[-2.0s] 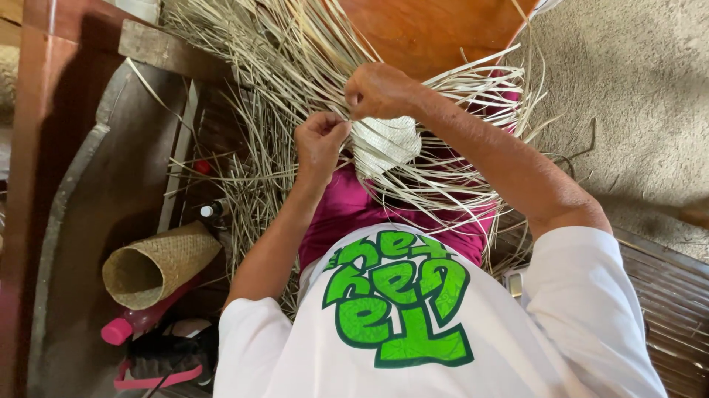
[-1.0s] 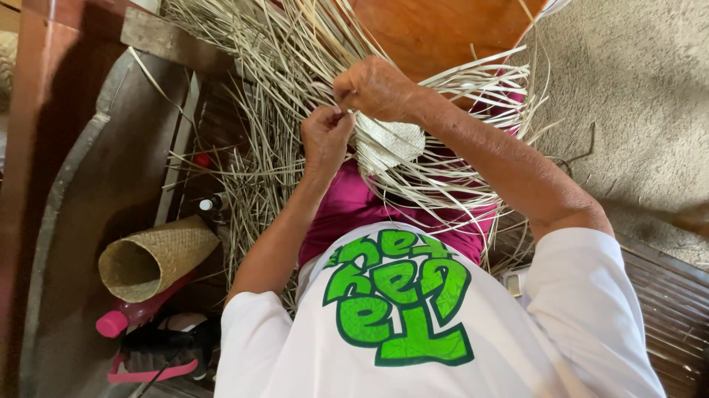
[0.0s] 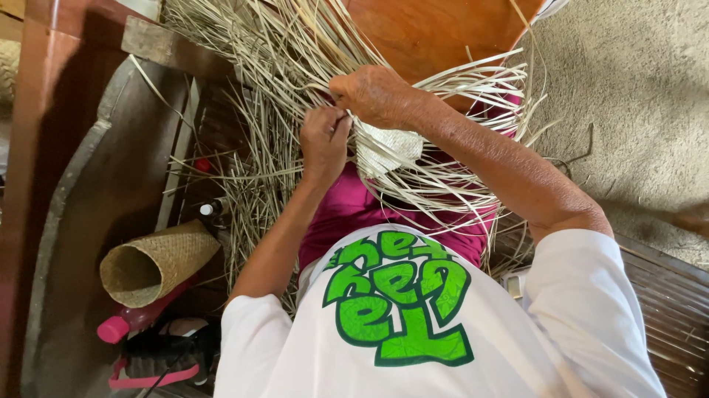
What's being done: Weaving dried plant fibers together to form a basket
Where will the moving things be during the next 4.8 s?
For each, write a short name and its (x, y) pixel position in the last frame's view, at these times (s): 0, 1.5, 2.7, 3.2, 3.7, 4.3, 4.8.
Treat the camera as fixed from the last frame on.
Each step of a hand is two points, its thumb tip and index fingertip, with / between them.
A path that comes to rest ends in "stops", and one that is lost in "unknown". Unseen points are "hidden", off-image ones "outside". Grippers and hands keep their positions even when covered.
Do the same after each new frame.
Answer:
left hand: (344, 119)/(344, 118) (356, 117)/(357, 118) (356, 117)/(355, 124) (351, 113)/(350, 121) (357, 113)/(356, 118) stops
right hand: (338, 101)/(344, 102) (368, 111)/(356, 111) (344, 105)/(344, 105) (361, 118)/(359, 115) (374, 123)/(383, 124) (351, 97)/(351, 97) (358, 100)/(357, 93)

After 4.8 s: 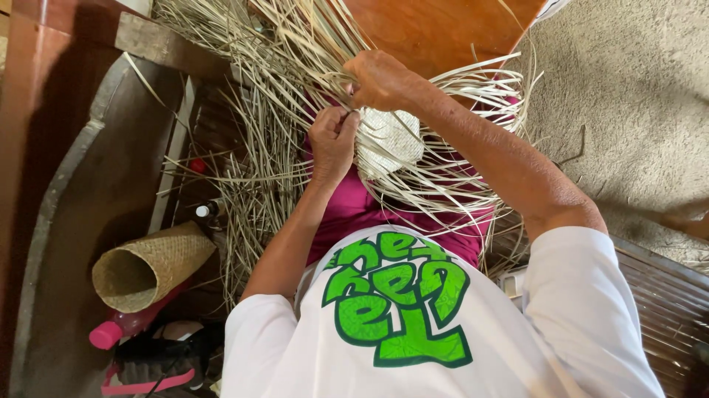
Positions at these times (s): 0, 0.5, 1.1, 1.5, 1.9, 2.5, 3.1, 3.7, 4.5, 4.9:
left hand: (354, 116)/(349, 129) (355, 116)/(355, 121) (356, 116)/(354, 128) (357, 112)/(354, 127) (357, 113)/(349, 128) (357, 110)/(355, 122) (359, 107)/(358, 119) (315, 94)/(324, 101) (361, 114)/(355, 124) (348, 107)/(346, 125)
right hand: (354, 102)/(354, 95) (356, 91)/(358, 95) (338, 101)/(343, 104) (356, 128)/(377, 131) (445, 52)/(474, 33) (392, 99)/(397, 110) (392, 77)/(394, 85) (374, 151)/(382, 161) (383, 119)/(392, 119) (399, 119)/(403, 132)

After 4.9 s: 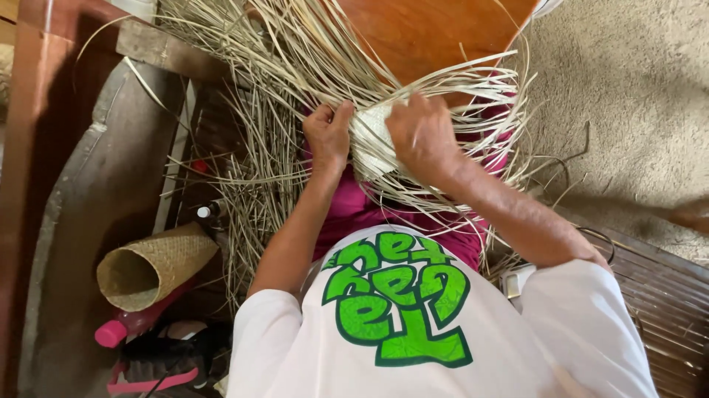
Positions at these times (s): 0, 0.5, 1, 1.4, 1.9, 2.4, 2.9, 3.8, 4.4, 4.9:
left hand: (347, 106)/(346, 123) (360, 126)/(349, 140) (359, 124)/(350, 139) (366, 123)/(363, 130) (343, 108)/(346, 106) (325, 111)/(332, 114) (351, 128)/(345, 132) (330, 127)/(327, 127) (362, 128)/(353, 136) (364, 127)/(356, 128)
right hand: (398, 117)/(402, 130) (368, 103)/(381, 113) (360, 103)/(369, 108) (374, 135)/(375, 131) (366, 145)/(367, 144) (366, 143)/(366, 142) (358, 136)/(360, 133) (351, 111)/(354, 116) (338, 104)/(338, 107) (329, 92)/(334, 103)

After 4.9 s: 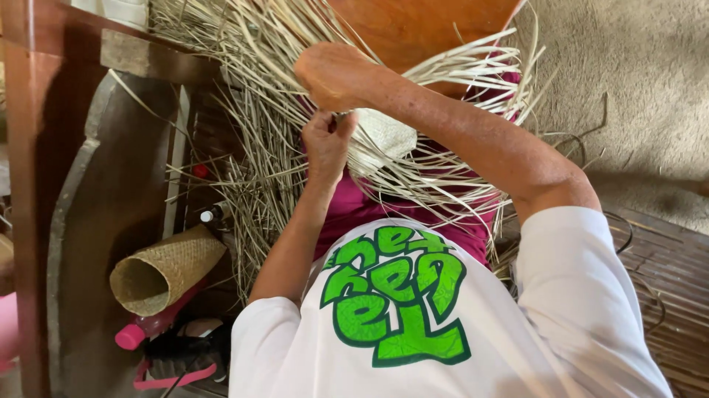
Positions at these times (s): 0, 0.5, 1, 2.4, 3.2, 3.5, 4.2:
left hand: (358, 116)/(351, 118) (363, 121)/(356, 127) (328, 118)/(329, 125) (369, 120)/(357, 135) (356, 140)/(348, 115) (355, 134)/(352, 132) (356, 135)/(357, 120)
right hand: (321, 80)/(326, 91) (307, 81)/(309, 86) (356, 86)/(356, 87) (427, 134)/(430, 130) (370, 190)/(358, 163) stops

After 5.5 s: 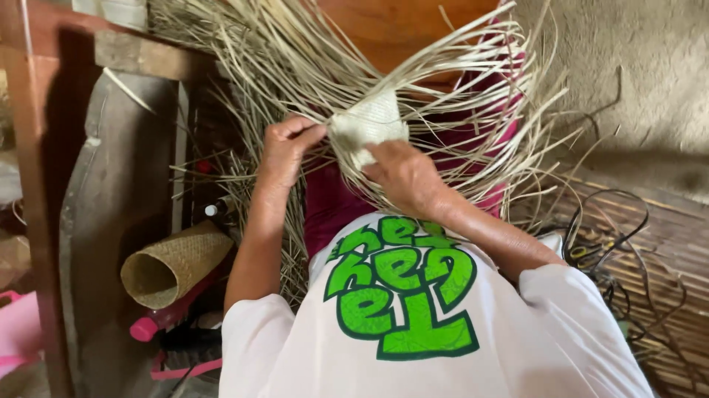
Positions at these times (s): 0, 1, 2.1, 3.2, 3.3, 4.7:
left hand: (327, 131)/(323, 128) (344, 143)/(343, 141) (349, 149)/(349, 144) (338, 129)/(337, 123) (338, 128)/(337, 122) (334, 120)/(337, 126)
right hand: (363, 167)/(360, 151) (361, 145)/(364, 144) (361, 147)/(363, 144) (356, 60)/(356, 79) (345, 82)/(347, 87) (338, 107)/(345, 116)

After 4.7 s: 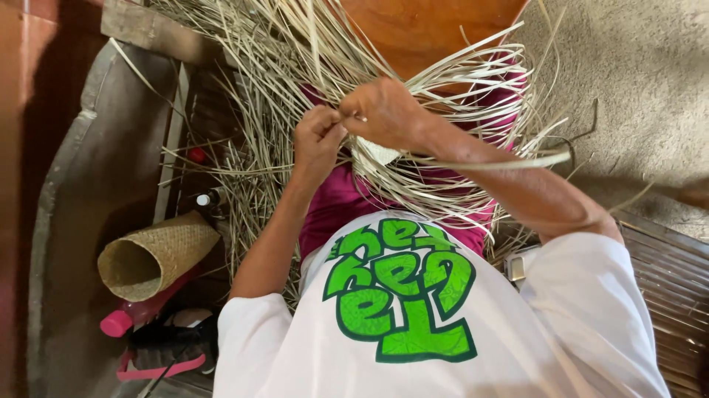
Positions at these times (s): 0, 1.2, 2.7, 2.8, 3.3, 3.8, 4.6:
partly woven pale basket with long loose fiber strands: (379, 135) (390, 135) (392, 138) (390, 139) (395, 139) (398, 139) (392, 146)
left hand: (342, 124)/(345, 131) (368, 132)/(367, 125) (369, 136)/(364, 142) (366, 132)/(361, 143) (370, 138)/(370, 145) (378, 146)/(377, 141) (372, 145)/(377, 145)
right hand: (348, 112)/(354, 122) (380, 137)/(376, 134) (364, 113)/(371, 116) (371, 134)/(380, 138) (390, 152)/(392, 145) (384, 166)/(381, 164) (378, 124)/(375, 115)

